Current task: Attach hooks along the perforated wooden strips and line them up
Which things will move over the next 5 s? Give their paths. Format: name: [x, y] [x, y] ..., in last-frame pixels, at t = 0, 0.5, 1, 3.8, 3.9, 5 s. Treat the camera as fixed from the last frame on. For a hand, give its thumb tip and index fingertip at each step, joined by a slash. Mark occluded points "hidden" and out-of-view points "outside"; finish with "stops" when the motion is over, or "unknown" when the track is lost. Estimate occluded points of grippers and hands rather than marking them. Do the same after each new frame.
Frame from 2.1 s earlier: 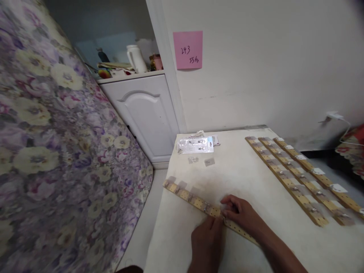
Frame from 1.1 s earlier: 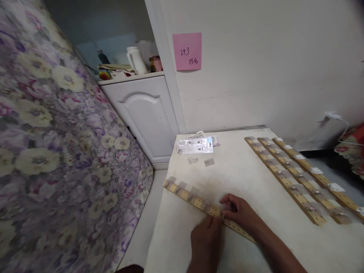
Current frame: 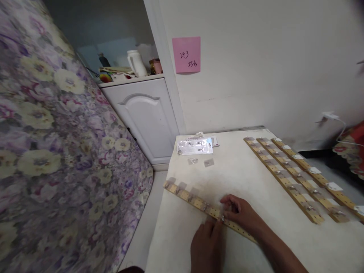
clear adhesive hook: [224, 213] [224, 211] [211, 197] stops
clear adhesive hook: [209, 162] [209, 162] [209, 162] [225, 190] [226, 193] [232, 214]
left hand: [217, 228]/[221, 224] [214, 231]/[220, 226] [212, 235]/[219, 231] [214, 227]/[218, 225] [214, 226]/[217, 223] [226, 222]/[226, 224]
right hand: [228, 215]/[222, 205] [227, 206]/[224, 202] [258, 209]/[254, 209] [238, 193]/[233, 194] [239, 195]/[234, 197] [236, 213]/[229, 204]

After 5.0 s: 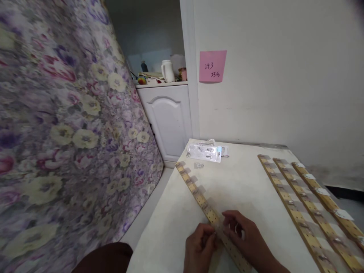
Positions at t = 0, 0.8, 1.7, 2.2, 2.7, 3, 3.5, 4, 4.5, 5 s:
clear adhesive hook: [221, 227] [218, 221] stops
left hand: [215, 234]/[215, 236] [213, 228]/[212, 227] [214, 229]/[213, 223] [213, 230]/[213, 226] [213, 230]/[213, 231] [213, 230]/[214, 232] [214, 230]/[215, 226] stops
right hand: [227, 228]/[223, 217] [223, 215]/[220, 215] stops

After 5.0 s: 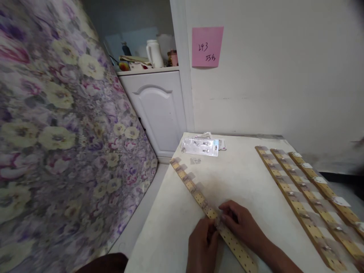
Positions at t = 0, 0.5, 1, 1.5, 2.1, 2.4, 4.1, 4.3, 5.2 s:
clear adhesive hook: [196, 161] [196, 161] [196, 161] [196, 161] [196, 161] [196, 161] [198, 167] [208, 194] [219, 270]
right hand: [225, 217]/[221, 211] [224, 219]/[220, 210] [222, 221]/[220, 210] [222, 220]/[220, 211] [221, 221]/[220, 212] [221, 221]/[220, 213] [205, 168]/[206, 170] [220, 204]/[218, 208] [229, 263]/[223, 263]

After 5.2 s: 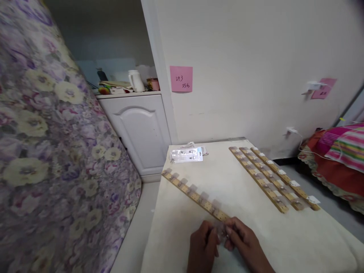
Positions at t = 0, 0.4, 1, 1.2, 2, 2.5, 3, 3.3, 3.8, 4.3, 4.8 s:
clear adhesive hook: [221, 233] [226, 241] [236, 230] [233, 215] stops
left hand: [216, 228]/[216, 242] [219, 230]/[217, 250] [223, 234]/[224, 248] [225, 238]/[226, 241] [227, 228]/[228, 230] [226, 226]/[228, 230] [224, 226]/[227, 230] stops
right hand: [227, 227]/[224, 233] [223, 231]/[225, 235] [234, 221]/[239, 228] [235, 210]/[239, 216] [235, 213]/[235, 213] stops

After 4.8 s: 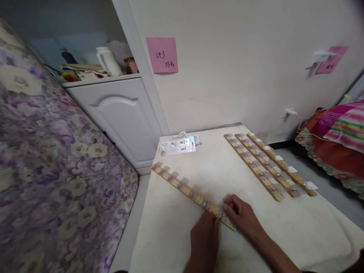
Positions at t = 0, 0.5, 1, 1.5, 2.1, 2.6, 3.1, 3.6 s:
left hand: [214, 221]/[218, 224] [214, 221]/[218, 224] [211, 231]/[215, 215] [215, 230]/[220, 218] [211, 233]/[219, 216] [212, 232]/[220, 217] [212, 234]/[220, 220] [187, 219]/[190, 212]
right hand: [225, 206]/[226, 207] [223, 209]/[226, 207] [223, 209]/[225, 205] [224, 210]/[225, 205] [225, 205]/[226, 206] [224, 208]/[225, 205] [224, 207]/[225, 206] [201, 194]/[202, 193]

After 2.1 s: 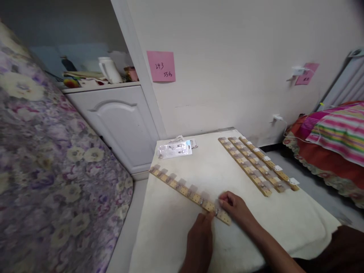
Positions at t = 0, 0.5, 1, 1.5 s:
left hand: [208, 228]/[215, 213] [209, 227]/[216, 214] [208, 229]/[216, 216] [185, 215]/[188, 209]
right hand: [221, 201]/[221, 203] [219, 205]/[220, 202] [219, 204]/[220, 203] [198, 192]/[199, 192]

